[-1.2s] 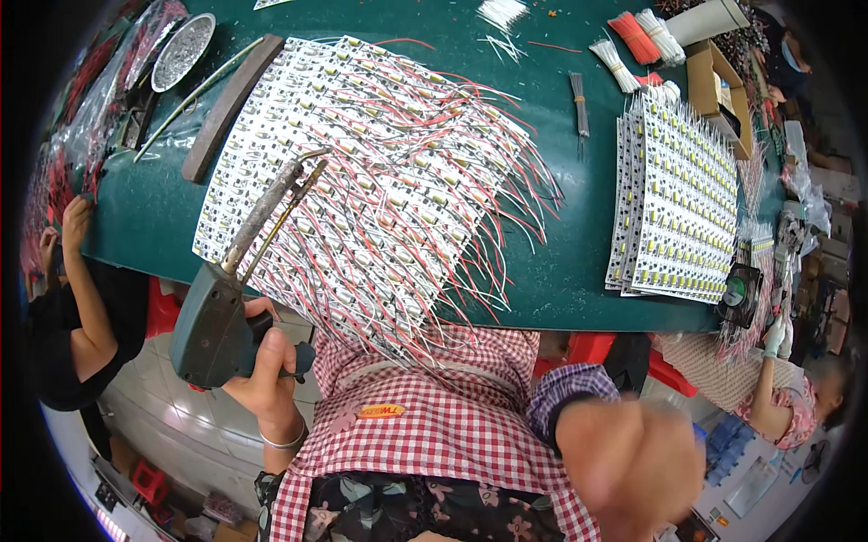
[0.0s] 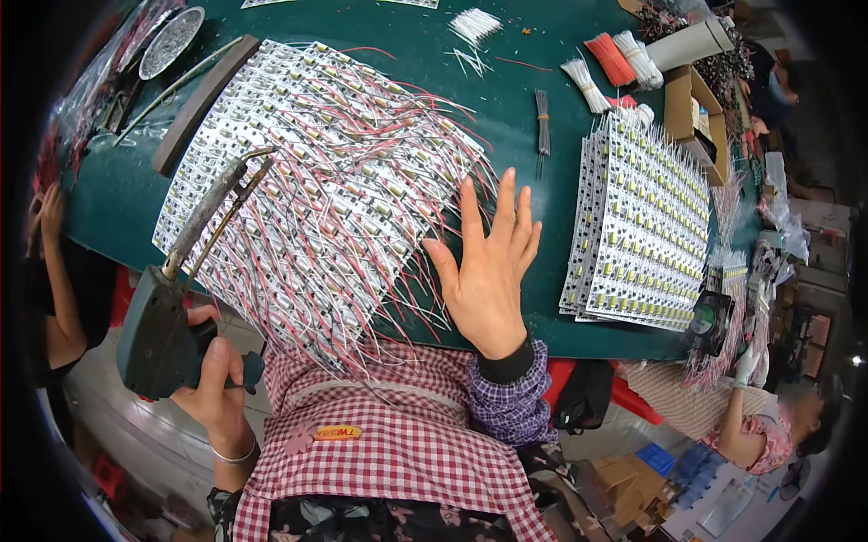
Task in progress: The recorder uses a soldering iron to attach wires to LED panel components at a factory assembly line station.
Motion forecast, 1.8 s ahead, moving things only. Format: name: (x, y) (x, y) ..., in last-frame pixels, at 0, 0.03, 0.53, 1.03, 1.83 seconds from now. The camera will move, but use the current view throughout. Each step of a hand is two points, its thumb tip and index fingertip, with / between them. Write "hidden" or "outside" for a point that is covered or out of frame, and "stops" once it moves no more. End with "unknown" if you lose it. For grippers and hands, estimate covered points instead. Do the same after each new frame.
dark green soldering gun: (160, 314) (160, 314) (158, 313) (155, 323) (153, 334)
left hand: (212, 342)/(186, 305) (212, 341)/(186, 305) (212, 343)/(185, 306) (211, 348)/(184, 311) (208, 359)/(173, 321)
right hand: (429, 242)/(470, 184) (428, 243)/(469, 186) (414, 269)/(449, 205) (402, 296)/(431, 229) (386, 342)/(395, 283)

